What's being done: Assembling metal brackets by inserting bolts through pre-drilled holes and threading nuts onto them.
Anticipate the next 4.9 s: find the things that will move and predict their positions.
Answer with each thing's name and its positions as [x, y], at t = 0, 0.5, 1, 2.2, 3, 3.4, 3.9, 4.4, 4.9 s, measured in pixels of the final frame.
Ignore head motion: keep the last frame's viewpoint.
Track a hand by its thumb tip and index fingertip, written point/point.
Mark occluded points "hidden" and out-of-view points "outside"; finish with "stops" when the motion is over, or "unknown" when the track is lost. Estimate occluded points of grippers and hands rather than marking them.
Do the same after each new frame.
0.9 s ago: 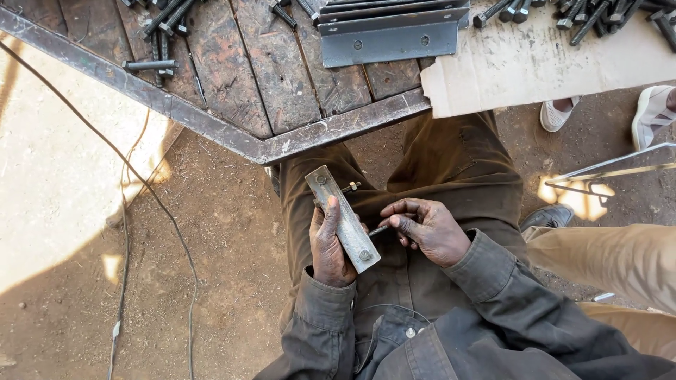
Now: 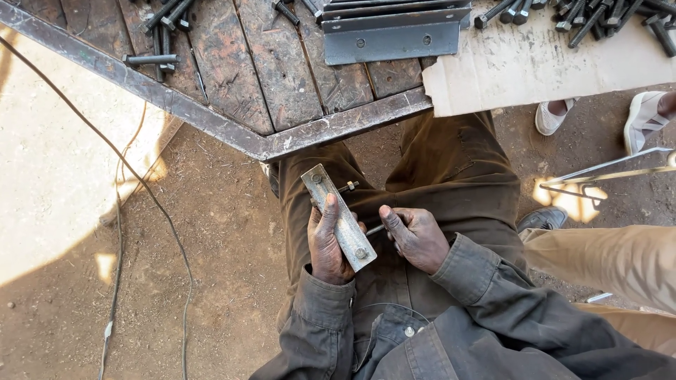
left hand: [333, 194]/[329, 202] [334, 193]/[331, 201] [326, 193]/[327, 201] [329, 192]/[330, 201] [323, 190]/[327, 197] [323, 190]/[326, 197] [322, 189]/[324, 197] [325, 189]/[326, 200] [319, 191]/[322, 200]
right hand: [385, 209]/[389, 236] [384, 210]/[386, 231] [382, 225]/[377, 217] [381, 208]/[382, 225] [384, 205]/[379, 193] [381, 219]/[378, 208] [380, 220]/[382, 211] [392, 199]/[383, 222] [388, 208]/[377, 225]

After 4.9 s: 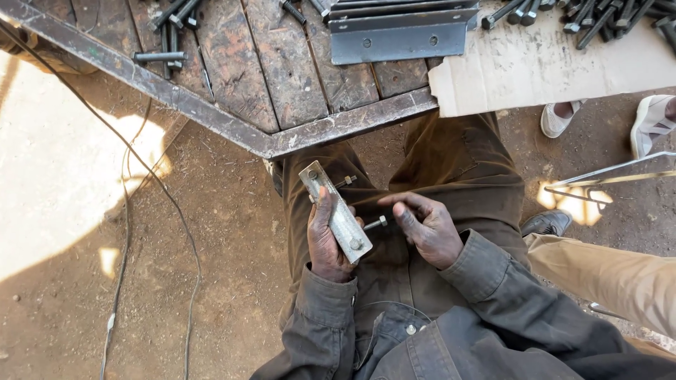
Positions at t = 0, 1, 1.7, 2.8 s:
metal angle bracket with bolts: [336, 211] [338, 211] [357, 211] [386, 235]
silver hex nut: [382, 221] [381, 223] [383, 233] [384, 260]
left hand: [324, 188]/[328, 197] [326, 190]/[330, 196] [361, 213]/[319, 173] [387, 223]/[391, 208]
right hand: [393, 207]/[382, 223] [395, 207]/[388, 227] [382, 246]/[386, 238] [399, 206]/[411, 204]

